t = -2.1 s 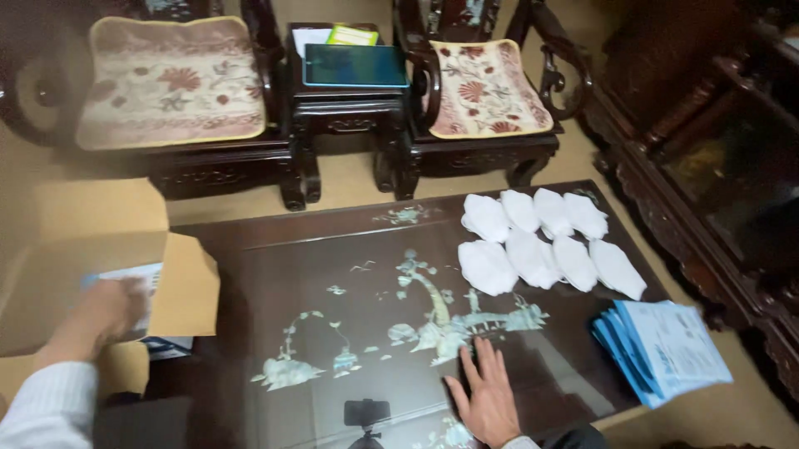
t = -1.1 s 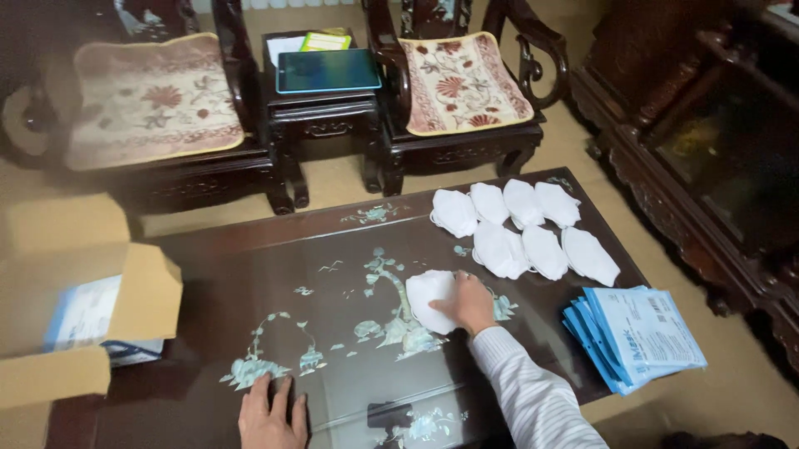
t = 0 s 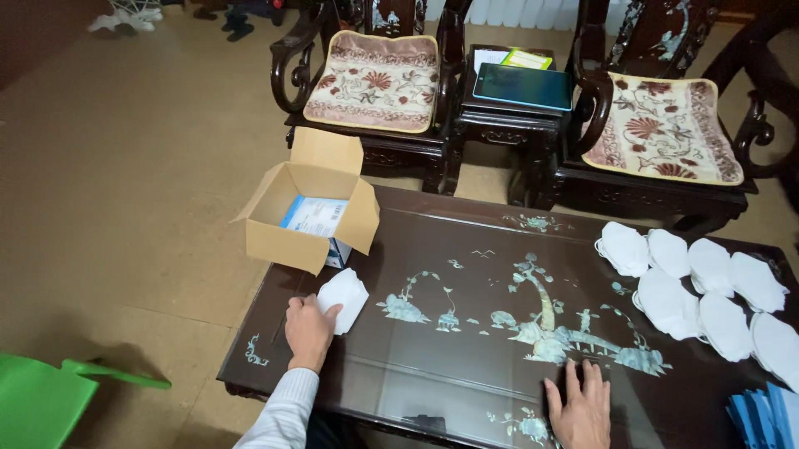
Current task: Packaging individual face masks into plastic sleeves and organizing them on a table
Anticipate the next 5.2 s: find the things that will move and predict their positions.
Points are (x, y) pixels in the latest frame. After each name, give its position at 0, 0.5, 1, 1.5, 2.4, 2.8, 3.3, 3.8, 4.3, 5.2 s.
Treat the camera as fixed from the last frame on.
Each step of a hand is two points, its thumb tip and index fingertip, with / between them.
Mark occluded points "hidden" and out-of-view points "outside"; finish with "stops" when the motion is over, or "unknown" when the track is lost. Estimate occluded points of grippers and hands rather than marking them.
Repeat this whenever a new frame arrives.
blue plastic mask sleeve: (788, 420) (788, 420) (788, 420) (788, 420) (788, 420) (788, 420) outside (750, 383) (595, 369) (596, 364)
white face mask: hidden (342, 298) (493, 347) (492, 338) (490, 363) (479, 351) (489, 356) stops
left hand: (339, 307)/(313, 302) (336, 304)/(322, 303) (477, 344)/(473, 340) (490, 354)/(492, 354) (471, 340)/(482, 339) (477, 349)/(477, 349) (488, 352)/(484, 349) (486, 353)/(488, 351) stops
right hand: (548, 386)/(571, 362) (554, 385)/(578, 364) (502, 358)/(498, 350) (497, 355)/(493, 364) (504, 360)/(505, 353) (580, 364)/(585, 357) outside (726, 410)/(736, 395) (545, 371)/(569, 360) (564, 381)/(564, 368)

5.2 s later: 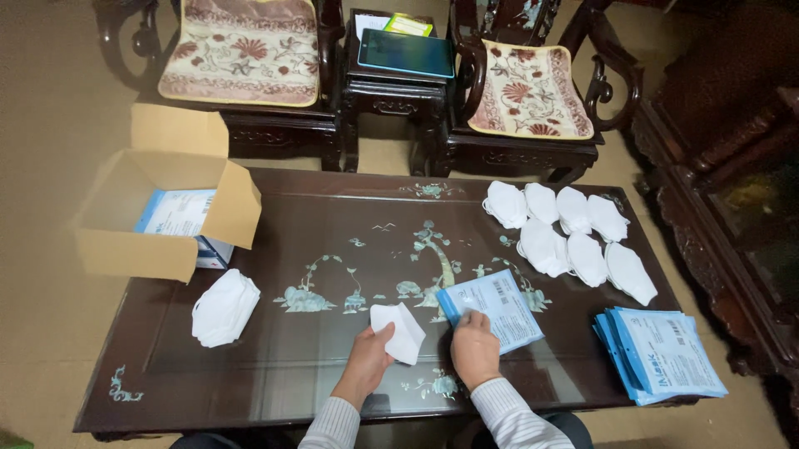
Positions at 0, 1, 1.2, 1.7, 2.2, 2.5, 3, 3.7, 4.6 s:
blue plastic mask sleeve: (492, 313) (429, 325) (429, 325) (432, 325) (431, 323) (434, 326) (432, 327) (510, 319) (508, 319)
white face mask: (398, 332) (384, 341) (387, 340) hidden hidden hidden hidden hidden hidden
white face mask: hidden hidden hidden hidden hidden hidden hidden (228, 301) (370, 308)
left hand: (393, 324)/(397, 321) (384, 330)/(389, 340) (384, 324)/(394, 329) (424, 321)/(425, 311) (416, 323)/(415, 322) (416, 322)/(417, 331) (394, 322)/(378, 309) (224, 307)/(202, 299) (354, 319)/(349, 325)
right hand: (468, 335)/(467, 323) (400, 342)/(403, 335) (433, 322)/(445, 299) (436, 328)/(445, 299) (427, 332)/(436, 301) (426, 334)/(433, 303) (414, 338)/(427, 307) (494, 323)/(503, 303) (497, 326)/(518, 303)

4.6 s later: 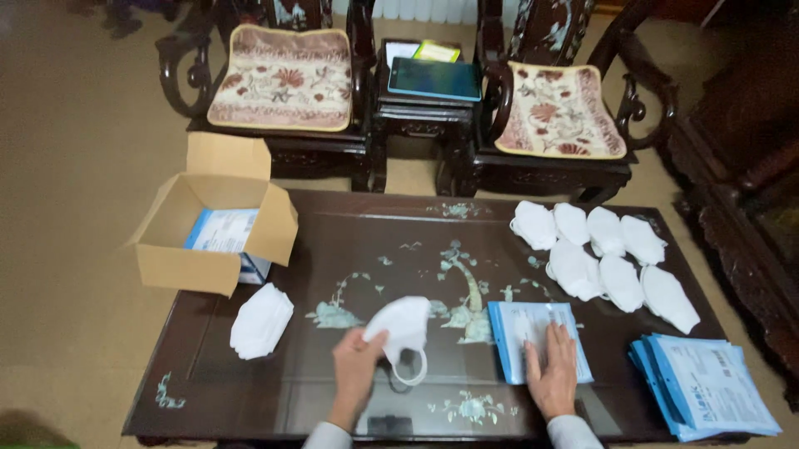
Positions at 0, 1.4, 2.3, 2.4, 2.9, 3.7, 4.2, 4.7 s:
blue plastic mask sleeve: (539, 342) (537, 341) (537, 342) (539, 342) (502, 333) (459, 344) stops
white face mask: (399, 326) (422, 331) (418, 346) (420, 346) (437, 354) (423, 353) hidden hidden
left hand: (384, 335)/(379, 341) (415, 347)/(417, 341) (415, 339)/(420, 336) (416, 340)/(421, 337) (433, 348)/(437, 346) (415, 327)/(433, 336) (455, 340)/(453, 335) (444, 343)/(444, 342)
right hand: (528, 349)/(549, 325) (432, 351)/(425, 352) (495, 344)/(515, 329) (492, 349)/(516, 334) (476, 356)/(478, 354) (459, 346)/(471, 321) stops

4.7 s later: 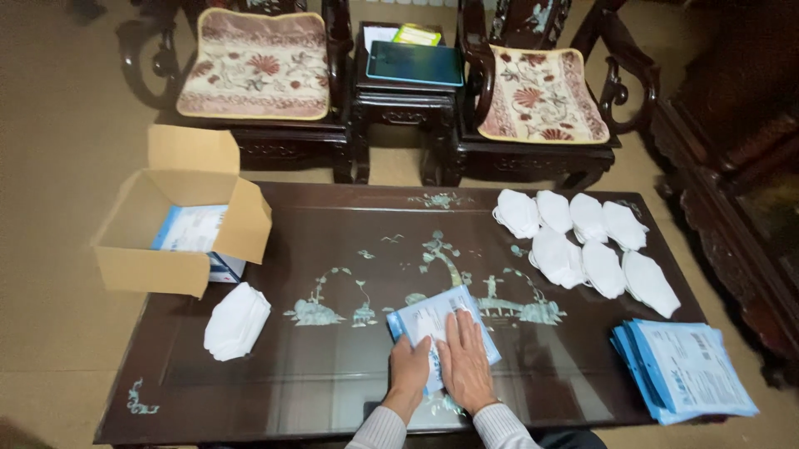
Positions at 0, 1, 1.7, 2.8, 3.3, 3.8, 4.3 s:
blue plastic mask sleeve: (443, 334) (448, 338) (529, 336) (526, 342) stops
white face mask: hidden hidden (238, 316) (403, 326) (401, 323) (408, 357) (399, 336)
left hand: (427, 338)/(427, 337) (398, 336)/(393, 331) (226, 335)/(203, 328) (383, 328)/(394, 330) (398, 337)/(399, 337) (399, 360)/(400, 348) (395, 332)/(397, 327)
right hand: (440, 346)/(450, 315) (431, 346)/(447, 316) (513, 339)/(529, 316) (412, 335)/(407, 338) (412, 338)/(410, 339) (425, 335)/(414, 337) (427, 329)/(432, 324)

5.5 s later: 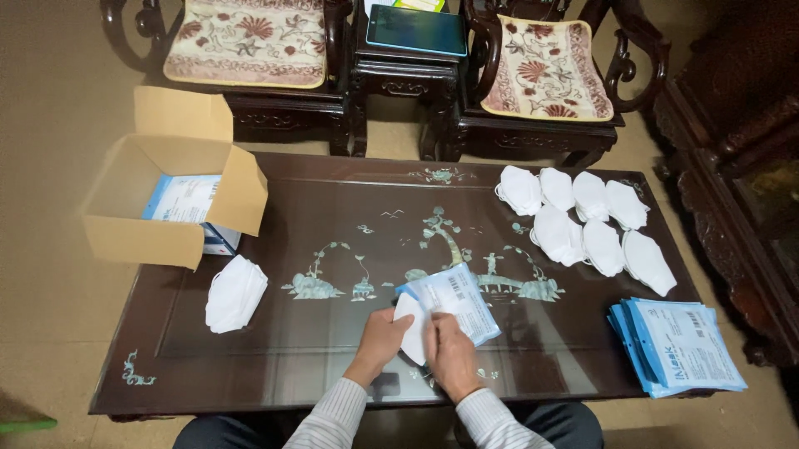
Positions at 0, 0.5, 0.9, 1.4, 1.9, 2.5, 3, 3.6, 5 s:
blue plastic mask sleeve: (449, 309) (439, 317) (442, 313) (440, 317) (440, 315) (459, 314) (525, 308) stops
white face mask: hidden hidden hidden hidden hidden hidden hidden (236, 289) (395, 301)
left hand: (411, 318)/(407, 330) (414, 300)/(433, 300) (435, 313)/(434, 306) (423, 315)/(424, 312) (420, 314)/(420, 321) (386, 312)/(383, 305) (279, 300)/(277, 293) (229, 307)/(198, 298) (367, 296)/(377, 303)
right hand: (429, 327)/(432, 327) (440, 317)/(449, 286) (444, 318)/(452, 287) (438, 320)/(447, 289) (433, 322)/(440, 290) (447, 314)/(458, 286) (516, 310)/(527, 287) (515, 309)/(528, 287) (406, 314)/(400, 310)

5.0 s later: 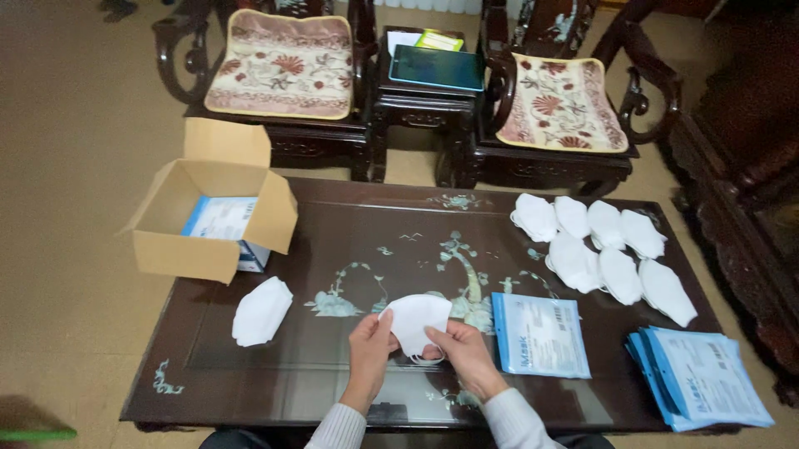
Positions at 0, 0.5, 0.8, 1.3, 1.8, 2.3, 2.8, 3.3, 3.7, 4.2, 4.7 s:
blue plastic mask sleeve: (541, 335) (541, 335) (541, 335) (541, 335) (541, 335) (542, 334) (468, 330) (456, 340) stops
white face mask: (416, 319) (417, 313) (417, 319) (419, 346) (411, 335) (423, 337) (425, 344) (423, 342) hidden hidden hidden
left hand: (389, 313)/(399, 320) (411, 326)/(416, 332) (414, 331)/(418, 330) (404, 358)/(418, 328) (411, 329)/(416, 326) (424, 332)/(425, 330) (428, 345)/(429, 345) (416, 314)/(440, 321) (454, 335)/(454, 329) (438, 337)/(441, 342) (434, 337)/(438, 336)
right hand: (426, 332)/(420, 329) (429, 329)/(429, 338) (429, 337)/(426, 338) (431, 340)/(429, 336) (492, 321)/(499, 309) (510, 337)/(516, 337) (447, 345)/(450, 345) (457, 337)/(467, 309) (459, 339)/(465, 310) (455, 342)/(463, 311) (448, 344)/(453, 314)

